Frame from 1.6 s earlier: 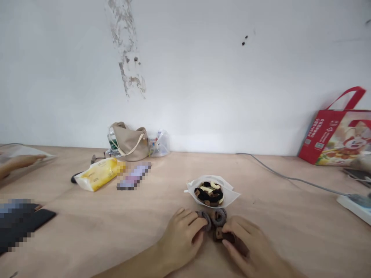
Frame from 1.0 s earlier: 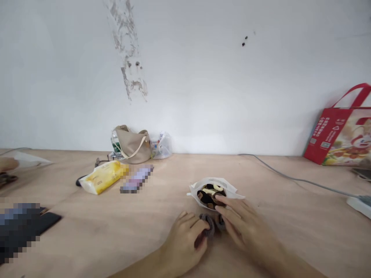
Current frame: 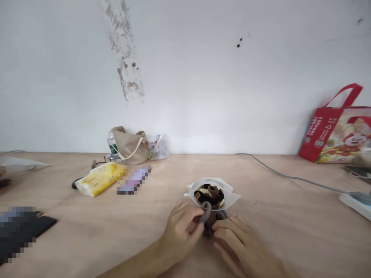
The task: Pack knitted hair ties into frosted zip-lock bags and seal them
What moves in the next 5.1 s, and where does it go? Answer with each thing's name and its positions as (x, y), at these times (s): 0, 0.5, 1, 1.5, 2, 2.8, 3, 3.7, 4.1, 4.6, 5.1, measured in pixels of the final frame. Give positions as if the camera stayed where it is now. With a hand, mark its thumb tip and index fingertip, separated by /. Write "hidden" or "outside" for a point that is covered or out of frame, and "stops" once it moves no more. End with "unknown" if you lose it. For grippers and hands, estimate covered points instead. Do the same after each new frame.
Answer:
gray knitted hair tie: (221, 217) (219, 220) (222, 215) (228, 216) (204, 204) (202, 205) (202, 205) (202, 205) (202, 205) (202, 205) hidden
olive knitted hair tie: hidden hidden (222, 232) (222, 232) (222, 232) (222, 232) (220, 235) (216, 243) (203, 198) stops
gray knitted hair tie: hidden hidden hidden (221, 224) (221, 224) (221, 224) (221, 224) (220, 235) (215, 236) (214, 239) (212, 202)
left hand: (198, 215)/(205, 217) (201, 214)/(210, 212) (204, 215)/(214, 210) (211, 240)/(207, 238) (209, 239)/(211, 243) (206, 234)/(218, 239) (217, 240)/(225, 239) (212, 248)/(215, 257) (203, 216)/(208, 207) (199, 217)/(202, 198) (200, 214)/(204, 202)
right hand: (221, 239)/(213, 241) (228, 235)/(217, 239) (233, 218)/(219, 212) (239, 215)/(227, 213) (222, 209)/(208, 207) (229, 203)/(226, 209) (232, 202)/(224, 203) (229, 229)/(222, 237) (219, 237)/(214, 237) (220, 252)/(217, 258) (228, 204)/(219, 201)

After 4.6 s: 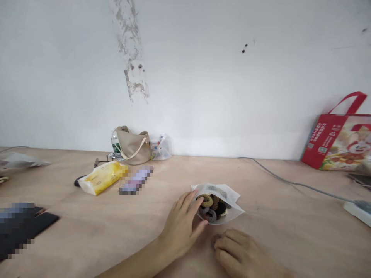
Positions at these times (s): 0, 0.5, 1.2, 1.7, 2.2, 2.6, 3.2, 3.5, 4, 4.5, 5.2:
frosted zip-lock bag: (217, 202) (213, 203) (218, 216) (202, 222) (214, 220) (223, 218) (218, 246) (217, 235) (218, 236) (204, 231) (197, 213)
gray knitted hair tie: (217, 242) (215, 204) hidden hidden hidden hidden hidden hidden hidden hidden hidden
left hand: (201, 219)/(205, 200) (203, 216)/(207, 204) (191, 200)/(191, 209) (192, 208)/(180, 202) (188, 208)/(179, 208) (185, 203)/(181, 211) (230, 274)/(219, 218) (227, 251)/(217, 209) (225, 257)/(222, 215) (245, 264)/(238, 264) (231, 244)/(224, 241)
right hand: (222, 256)/(219, 261) (230, 207)/(222, 204) (244, 206)/(242, 214) (211, 205)/(202, 200) (232, 200)/(230, 209) unknown

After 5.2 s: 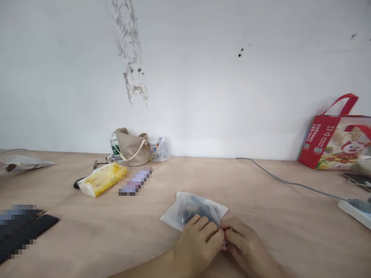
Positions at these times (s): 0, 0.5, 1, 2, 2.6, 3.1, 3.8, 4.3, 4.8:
frosted zip-lock bag: (196, 214) (207, 209) (210, 205) (212, 215) (204, 221) (207, 219) (215, 223) (210, 199) (205, 184)
left hand: (228, 243)/(222, 241) (198, 214)/(201, 219) (189, 206)/(190, 209) (202, 191)/(204, 197) (169, 212)/(167, 233) (185, 204)/(187, 216) (185, 221)/(193, 220) (187, 199)/(184, 208) (192, 181)/(192, 180)
right hand: (229, 237)/(219, 245) (236, 217)/(229, 224) (239, 213)/(233, 219) (205, 255)/(198, 238) (230, 210)/(227, 212) (225, 208)/(229, 223) (238, 225)/(230, 222) (233, 202)/(231, 210) (217, 182)/(217, 180)

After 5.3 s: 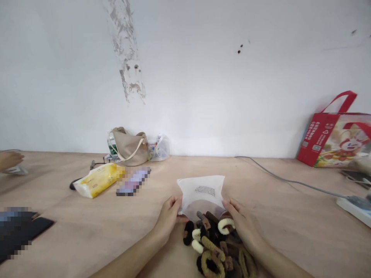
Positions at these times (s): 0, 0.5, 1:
frosted zip-lock bag: (202, 197) (210, 191) (212, 190)
left hand: (184, 198)/(184, 206) (187, 197)/(188, 197) (190, 200)/(196, 193)
right hand: (222, 202)/(227, 214) (231, 191)/(230, 196) (230, 189)/(231, 196)

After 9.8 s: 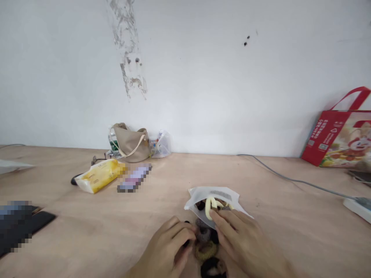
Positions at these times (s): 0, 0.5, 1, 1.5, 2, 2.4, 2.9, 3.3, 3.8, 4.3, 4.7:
olive knitted hair tie: (205, 251) (205, 251) (209, 235) (211, 221) (214, 208) hidden hidden hidden hidden hidden hidden
cream knitted hair tie: (212, 207) (204, 207) (204, 207) (204, 207) (204, 207) (204, 207) (204, 207) hidden hidden hidden hidden
black knitted hair tie: (187, 233) (185, 231) (210, 224) (210, 215) (210, 215) (210, 215) (210, 215) hidden hidden hidden hidden
black knitted hair tie: (213, 268) (217, 260) (221, 250) (229, 216) (229, 216) (229, 216) (229, 216) (229, 216) hidden hidden hidden
gray knitted hair tie: (203, 233) (203, 233) (203, 233) (203, 233) (206, 236) (208, 238) (211, 241) (207, 207) (208, 206) hidden hidden
black knitted hair tie: (219, 235) (219, 235) (219, 235) (219, 235) (217, 235) (220, 235) (222, 235) (224, 235) (219, 207) hidden hidden
gray knitted hair tie: hidden hidden hidden hidden hidden hidden hidden hidden (200, 237) (221, 206) (214, 204)
left hand: (186, 244)/(197, 247) (176, 243)/(191, 246) (210, 235)/(213, 244) (212, 251)/(208, 257) (209, 221)/(212, 229) (205, 235)/(208, 242) (212, 249)/(215, 259) (206, 225)/(213, 231) (192, 250)/(199, 253) (219, 213)/(220, 217) (208, 199)/(208, 200)

